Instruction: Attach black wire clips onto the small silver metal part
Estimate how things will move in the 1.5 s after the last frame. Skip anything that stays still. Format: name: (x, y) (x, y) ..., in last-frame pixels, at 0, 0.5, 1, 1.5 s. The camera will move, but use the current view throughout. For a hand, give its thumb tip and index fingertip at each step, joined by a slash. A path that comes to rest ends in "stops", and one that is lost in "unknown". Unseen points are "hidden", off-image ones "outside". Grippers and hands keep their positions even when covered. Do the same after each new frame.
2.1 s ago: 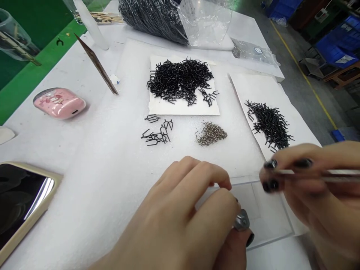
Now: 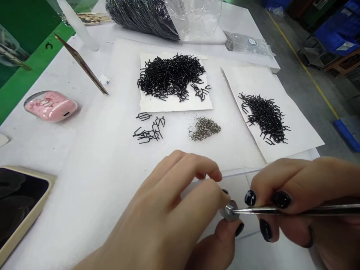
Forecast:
left hand: (226, 212)/(217, 218) (222, 208)/(217, 216) (222, 204)/(218, 212) (221, 208)/(213, 215)

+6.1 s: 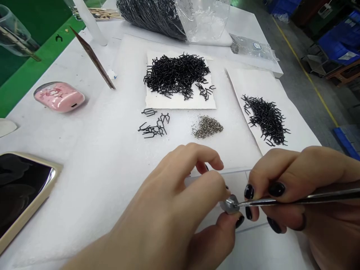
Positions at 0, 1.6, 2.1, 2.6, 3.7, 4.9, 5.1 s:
left hand: (217, 203)/(219, 208) (219, 202)/(223, 205) (216, 202)/(222, 206) (217, 204)/(221, 210) (222, 202)/(221, 207) (230, 213)/(231, 197) (225, 212)/(219, 168)

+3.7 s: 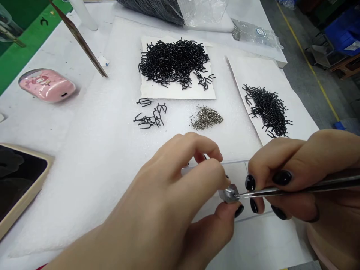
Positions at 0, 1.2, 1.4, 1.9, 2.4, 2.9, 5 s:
silver tweezers: hidden hidden hidden (297, 130) (303, 126) stops
left hand: (221, 193)/(219, 197) (229, 204)/(230, 188) (224, 203)/(217, 158) (141, 129)/(146, 124) (140, 123)/(130, 129) (133, 126)/(129, 131) unknown

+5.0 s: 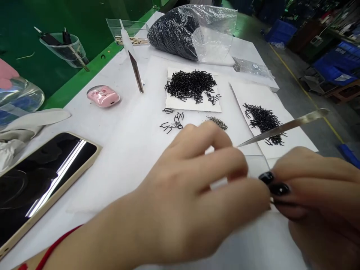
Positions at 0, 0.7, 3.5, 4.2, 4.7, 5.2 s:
small silver metal part: hidden (235, 176) (230, 173) (234, 173) (237, 174) (242, 171)
black wire clip: hidden (248, 173) (260, 168) (251, 173) (265, 168) (302, 177)
left hand: (249, 193)/(268, 208) (235, 185)/(234, 179) (232, 179)/(247, 173) (228, 175)/(253, 182) (223, 179)/(240, 174) (234, 186)/(257, 172)
right hand: (277, 195)/(271, 198) (259, 172)/(249, 181) (266, 165)/(255, 163) (256, 163)/(254, 185) (274, 162)/(270, 175) unknown

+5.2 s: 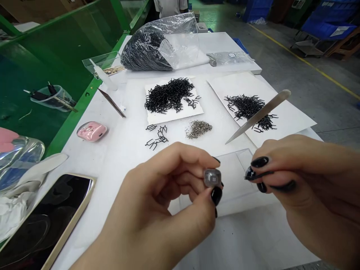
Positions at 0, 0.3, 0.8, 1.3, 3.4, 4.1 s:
small silver metal part: (212, 178) (220, 183) (219, 183) (219, 183) hidden hidden
black wire clip: (259, 175) (242, 189) (236, 177) (235, 179) hidden (234, 178)
left hand: (213, 192)/(224, 176) (219, 196)/(232, 183) (223, 195)/(227, 186) (220, 195)/(224, 185) unknown

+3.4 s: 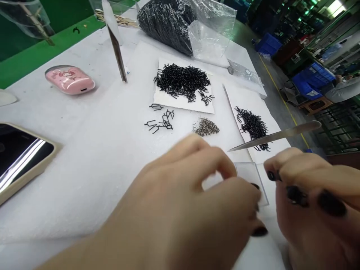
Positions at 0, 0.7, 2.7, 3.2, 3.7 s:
small silver metal part: hidden hidden (241, 186) (231, 176) (234, 181)
black wire clip: hidden (253, 191) hidden (279, 196) (269, 196)

